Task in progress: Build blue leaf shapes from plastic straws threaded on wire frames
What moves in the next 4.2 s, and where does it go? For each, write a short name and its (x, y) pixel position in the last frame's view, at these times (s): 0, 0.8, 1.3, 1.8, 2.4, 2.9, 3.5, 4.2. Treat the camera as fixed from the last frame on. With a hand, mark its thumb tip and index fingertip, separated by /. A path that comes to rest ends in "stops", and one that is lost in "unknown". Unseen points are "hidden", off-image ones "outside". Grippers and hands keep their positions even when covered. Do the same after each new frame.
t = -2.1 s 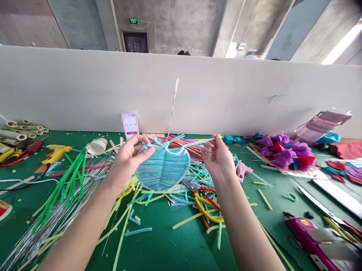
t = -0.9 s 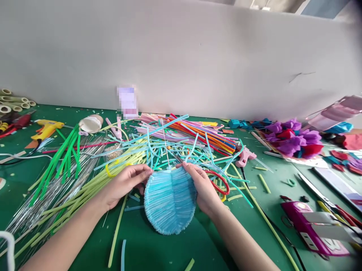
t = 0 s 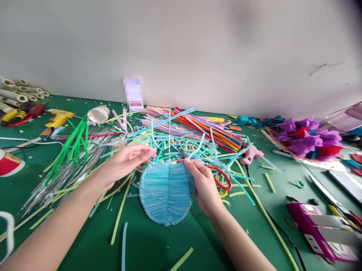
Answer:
blue woven leaf on wire frame: (167, 192) (175, 175) (173, 154) (171, 154) (165, 155) stops
left hand: (158, 154)/(160, 157) (184, 159)/(178, 156) (178, 145)/(171, 147) (175, 142)/(168, 142) (171, 141)/(164, 141) (173, 147)/(166, 147) (174, 146)/(167, 146) (164, 139)/(161, 140)
right hand: (186, 158)/(179, 161) (191, 159)/(187, 166) (194, 145)/(190, 141) (187, 143)/(188, 141) (190, 148)/(180, 145) (184, 145)/(180, 145) (182, 146)/(183, 149) (182, 141)/(184, 145)

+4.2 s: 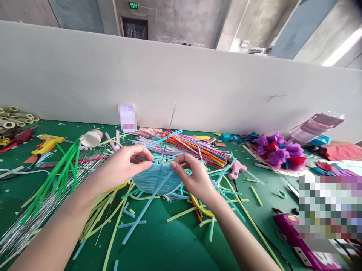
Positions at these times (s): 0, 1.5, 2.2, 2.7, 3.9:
left hand: (155, 163)/(153, 163) (155, 158)/(152, 159) (156, 164)/(153, 159) (159, 173)/(154, 167) (150, 163)/(147, 164)
right hand: (172, 163)/(174, 167) (165, 165)/(173, 172) (164, 166)/(172, 172) (163, 167)/(171, 172) (172, 163)/(172, 165)

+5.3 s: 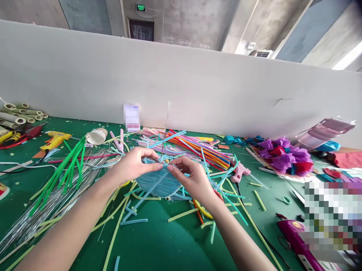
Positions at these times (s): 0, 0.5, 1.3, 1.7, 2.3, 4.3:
blue woven leaf on wire frame: (159, 180) (162, 177) (149, 184) (145, 182) (147, 185) (137, 206)
scissors with yellow and red handles: (201, 205) (201, 205) (195, 191) (208, 179) (187, 186) (176, 191)
left hand: (165, 167)/(160, 163) (160, 164)/(160, 155) (140, 184)/(143, 173) (136, 182)/(138, 171) (137, 187)/(141, 175) (137, 178)/(149, 179)
right hand: (168, 167)/(169, 168) (177, 162)/(177, 159) (208, 202)/(199, 183) (203, 187)/(207, 174) (191, 193)/(193, 177) (180, 199)/(181, 183)

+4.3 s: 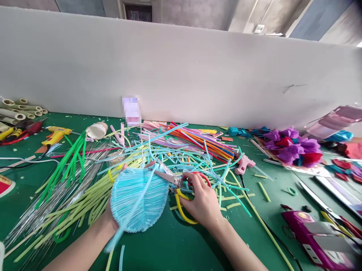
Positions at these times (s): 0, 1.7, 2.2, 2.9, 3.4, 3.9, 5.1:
blue woven leaf on wire frame: (140, 199) (144, 204) (146, 202) (150, 200) (150, 195) (145, 193) (151, 213)
scissors with yellow and red handles: (179, 184) (179, 180) (179, 184) (181, 182) (181, 181) (187, 176) (188, 184)
left hand: (138, 171)/(151, 172) (134, 167)/(138, 179) unknown
right hand: (182, 192)/(183, 175) (186, 185)/(188, 181) (184, 184)/(188, 187) (186, 183)/(190, 188) (186, 183)/(189, 187) (188, 179)/(193, 182) (176, 187)/(180, 194)

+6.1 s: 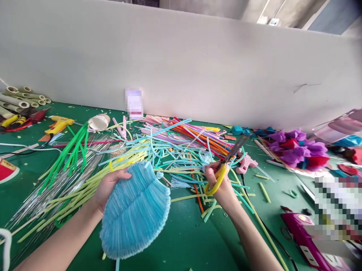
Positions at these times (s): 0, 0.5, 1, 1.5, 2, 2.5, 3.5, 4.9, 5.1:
blue woven leaf on wire frame: (136, 211) (136, 218) (141, 215) (143, 214) (142, 214) (142, 212) (143, 201) (136, 202) (136, 204)
scissors with yellow and red handles: (224, 166) (189, 184) (186, 184) (183, 183) (184, 180) (198, 172) (212, 185) stops
left hand: (133, 175)/(144, 171) (139, 182)/(152, 169) (143, 186)/(153, 173) (145, 184)/(152, 174) (144, 181)/(152, 171) (143, 182)/(143, 173) (147, 175)/(147, 172) (149, 172)/(150, 174) (149, 172)/(149, 175)
right hand: (205, 167)/(210, 169) (195, 187)/(192, 184) (194, 186)/(192, 183) (188, 185)/(190, 182) (193, 181)/(196, 186) (203, 180)/(203, 176) (161, 171)/(168, 180) (150, 172)/(155, 180) (149, 173)/(154, 179)

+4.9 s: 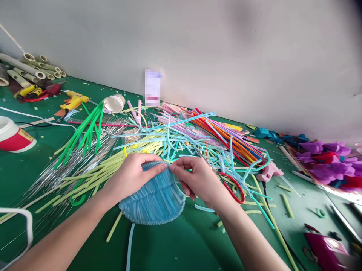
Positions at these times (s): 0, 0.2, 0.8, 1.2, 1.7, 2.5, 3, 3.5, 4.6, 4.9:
blue woven leaf on wire frame: (153, 196) (152, 197) (153, 196) (152, 196) (160, 188) (196, 162) (179, 175) (178, 188) (165, 178) (153, 178)
scissors with yellow and red handles: (227, 185) (227, 185) (227, 185) (227, 185) (227, 185) (227, 185) hidden hidden (214, 173) (217, 171)
left hand: (168, 165)/(167, 168) (167, 166)/(166, 168) (169, 166)/(166, 170) (167, 164)/(165, 168) (166, 164)/(167, 159) (190, 164)/(204, 159) (197, 141)/(192, 139) (203, 146)/(199, 144) (177, 149)/(182, 140) (174, 146)/(176, 142)
right hand: (169, 166)/(173, 175) (168, 166)/(172, 174) (170, 170)/(173, 171) (174, 168)/(173, 166) (175, 163)/(174, 164) (201, 160)/(203, 163) (213, 153)/(211, 142) (214, 154)/(205, 152) (222, 183)/(222, 172) (214, 178)/(225, 170)

